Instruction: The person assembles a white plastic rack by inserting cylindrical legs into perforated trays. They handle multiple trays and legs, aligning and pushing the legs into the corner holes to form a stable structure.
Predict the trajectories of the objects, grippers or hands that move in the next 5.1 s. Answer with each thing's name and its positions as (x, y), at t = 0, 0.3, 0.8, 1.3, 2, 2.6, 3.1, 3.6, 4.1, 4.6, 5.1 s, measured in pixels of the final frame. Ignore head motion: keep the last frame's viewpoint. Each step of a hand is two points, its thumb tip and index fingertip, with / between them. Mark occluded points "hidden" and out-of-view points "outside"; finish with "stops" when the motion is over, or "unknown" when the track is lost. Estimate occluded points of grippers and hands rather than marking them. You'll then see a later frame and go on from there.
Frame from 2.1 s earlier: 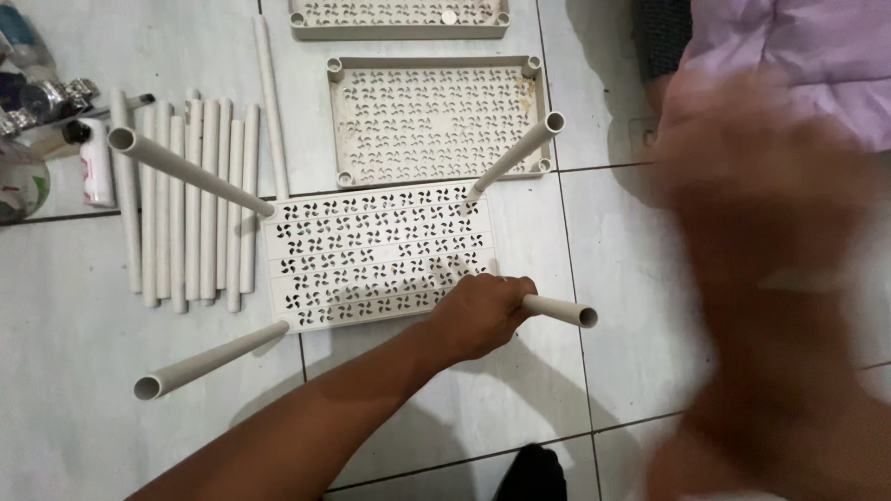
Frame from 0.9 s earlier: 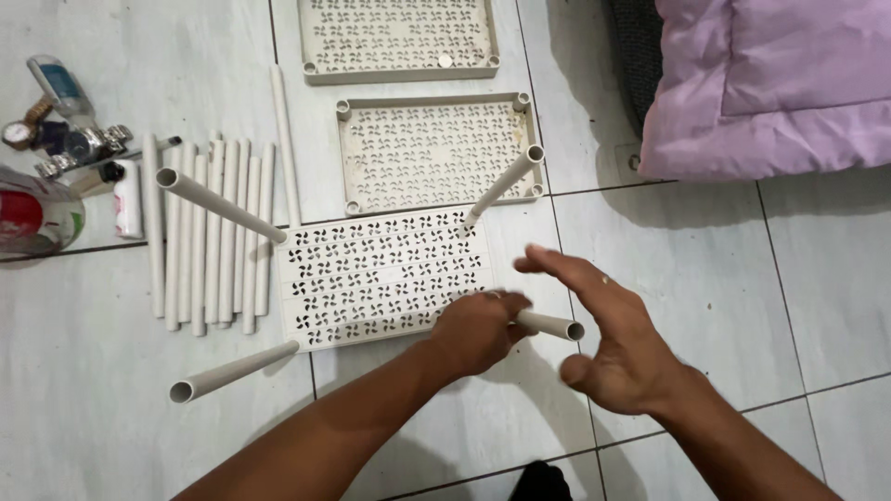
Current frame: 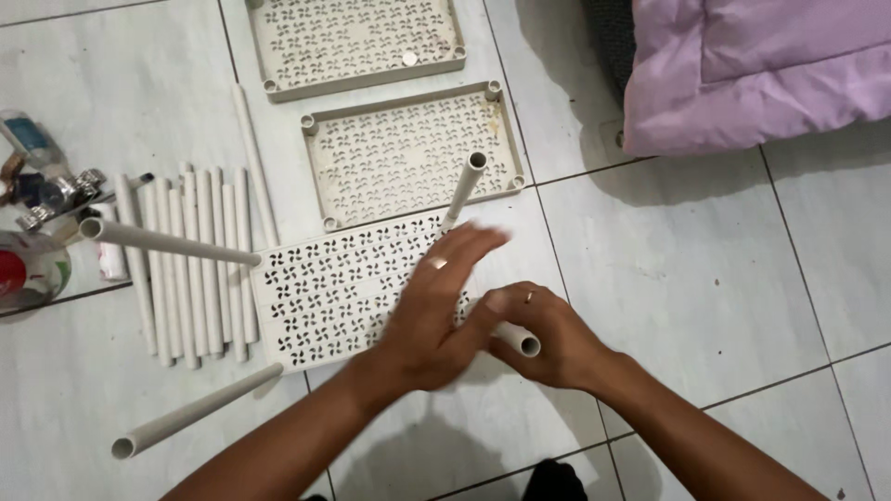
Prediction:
white perforated tray with legs attached: (365, 289) (365, 289) (365, 289) (365, 289) (365, 289) (365, 289) (400, 281) (412, 271) (421, 261) stops
white plastic tube leg: (507, 333) (505, 321) (489, 287) (482, 324) (489, 311) (506, 334) (573, 303) stops
white perforated plastic tray: (414, 154) (414, 154) (414, 154) (414, 154) (414, 154) (414, 154) (414, 154) (406, 143) (421, 103) outside outside
left hand: (496, 300)/(499, 244) (444, 338)/(461, 283) (448, 338)/(465, 287) (445, 343)/(459, 291) (440, 343)/(459, 296) (382, 435)/(397, 387) (329, 388)/(307, 325) (333, 360)/(312, 306) (291, 350)/(290, 292) (177, 185)/(133, 113) (163, 101)/outside
right hand: (489, 343)/(485, 305) (474, 375)/(517, 368) (489, 345)/(534, 363) (490, 357)/(530, 359) (486, 344)/(513, 355) (475, 318)/(484, 321) (548, 327)/(515, 287) (523, 193)/(515, 170) (548, 154)/(542, 136) (601, 74)/(587, 50) (640, 62)/(633, 12)

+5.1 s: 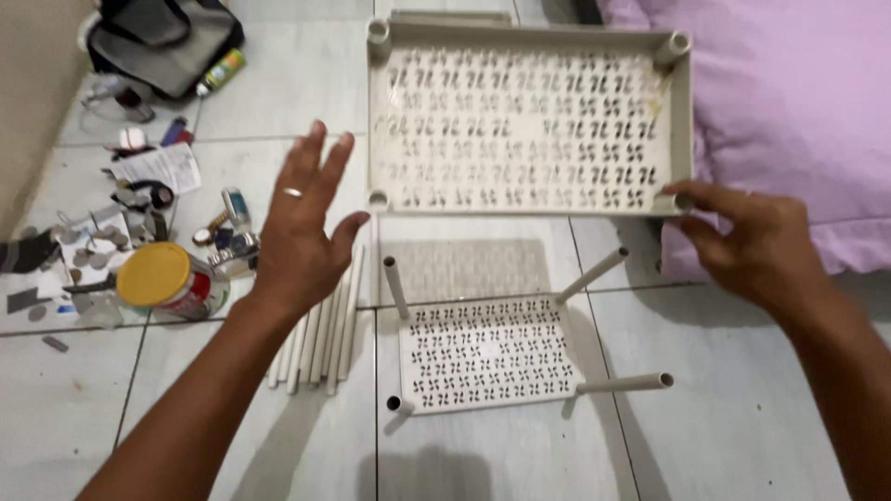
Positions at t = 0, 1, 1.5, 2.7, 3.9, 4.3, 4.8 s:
white perforated plastic tray: (529, 122) (616, 197) (639, 184) (571, 347) (532, 330) (512, 326) (365, 338)
left hand: (362, 217)/(345, 137) (310, 193)/(290, 133) (297, 196)/(299, 164) (388, 292)/(390, 326) (382, 289)/(386, 326) (388, 290)/(393, 322) (355, 264)/(372, 266)
right hand: (678, 222)/(671, 190) (796, 211)/(858, 139) (873, 222)/(844, 195) (763, 299)/(745, 249) (703, 296)/(689, 256) (613, 275)/(626, 195) (378, 257)/(391, 228)

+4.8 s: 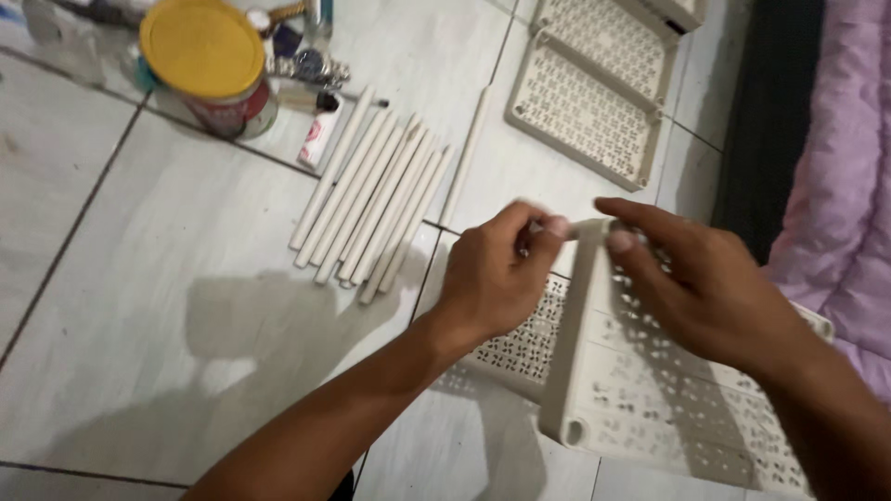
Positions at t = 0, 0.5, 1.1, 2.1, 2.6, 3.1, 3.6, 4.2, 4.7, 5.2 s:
white perforated plastic tray: (689, 376) (665, 344) (666, 342) (665, 341) (675, 344) (675, 347) (656, 317) (637, 316) (650, 341) (629, 350)
left hand: (561, 230)/(552, 234) (580, 247)/(591, 216) (573, 240)/(583, 214) (579, 247)/(595, 223) (572, 245)/(585, 222) (568, 236)/(591, 221) (579, 231)/(591, 210) (572, 244)/(580, 219) (577, 242)/(578, 213) (598, 252)/(580, 250)
right hand: (611, 242)/(603, 206) (616, 238)/(606, 229) (621, 240)/(610, 231) (638, 236)/(618, 225) (622, 230)/(609, 230) (618, 235)/(631, 239) (607, 197)/(617, 174) (564, 155)/(573, 216) (588, 163)/(581, 200) (542, 149)/(550, 161)

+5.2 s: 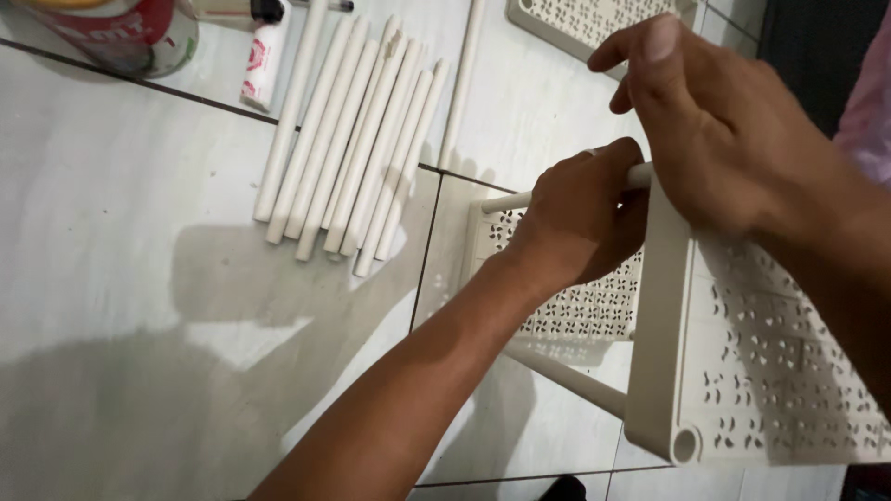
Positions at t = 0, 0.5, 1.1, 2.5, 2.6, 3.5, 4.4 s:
white perforated plastic tray: (773, 341) (738, 320) (798, 334) (858, 228) (863, 232) (780, 202) (781, 204)
left hand: (658, 188)/(631, 186) (640, 200)/(632, 184) (598, 416)/(627, 348) (619, 249)/(623, 203) (617, 249)/(621, 206) (615, 269)/(633, 227) (679, 284)/(645, 239)
right hand: (650, 42)/(611, 64) (621, 61)/(592, 79) (766, 178)/(709, 124) (659, 292)/(664, 189) (658, 295)/(662, 191) (661, 302)/(659, 214) (552, 336)/(553, 232)

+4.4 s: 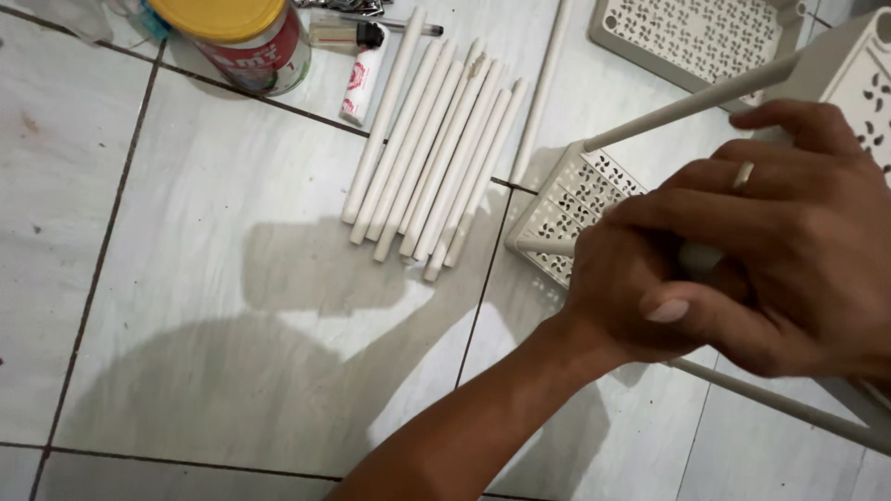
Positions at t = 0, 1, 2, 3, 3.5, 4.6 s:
white perforated tray with legs attached: (592, 223) (592, 223) (763, 332) (796, 331) outside hidden
white plastic tube leg: (780, 404) (780, 404) hidden (734, 330) (796, 336) hidden
white perforated plastic tray: (849, 181) (884, 216) outside outside outside (876, 195)
left hand: (757, 272)/(722, 233) (734, 295)/(699, 228) (790, 291)/(842, 204) (796, 325)/outside outside outside
right hand: (627, 308)/(628, 222) (607, 303)/(597, 227) (849, 365)/outside (821, 346)/(810, 320) outside (768, 334)/(752, 331)

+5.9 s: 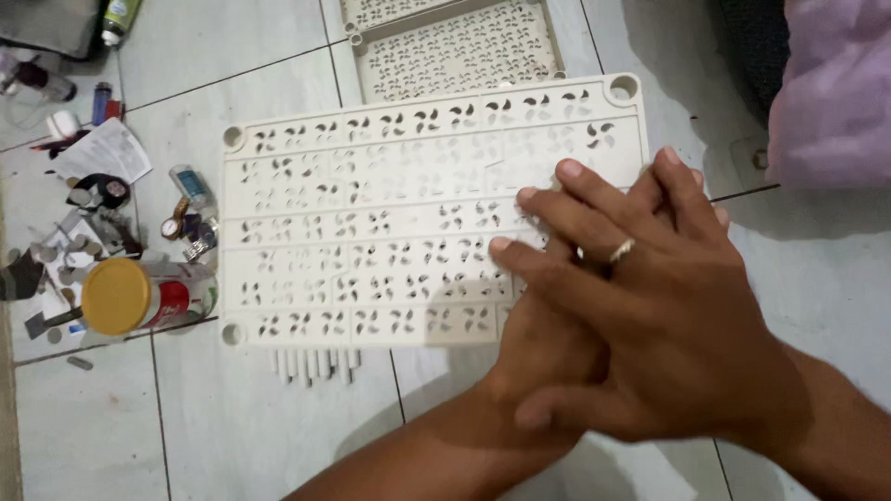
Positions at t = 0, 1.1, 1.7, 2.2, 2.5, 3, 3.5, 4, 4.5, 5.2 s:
white perforated plastic tray: (434, 220) (470, 187) (430, 223) (444, 194) (456, 193) (442, 200) (457, 195) (404, 208) (430, 201) (448, 185)
left hand: (684, 298)/(716, 201) (448, 327)/(522, 316) (554, 421)/(570, 308) (685, 437)/(709, 305) (662, 421)/(699, 302) (686, 484)/(734, 312) (626, 375)/(675, 265) (602, 437)/(633, 281) (462, 360)/(405, 242) (445, 271)/(392, 158)
right hand: (507, 429)/(502, 262) (680, 242)/(660, 176) (608, 325)/(589, 270) outside/(403, 337) (481, 401)/(430, 304) outside/(435, 311) (530, 405)/(480, 344) outside/(445, 344) (429, 381)/(416, 244) (462, 292)/(459, 149)

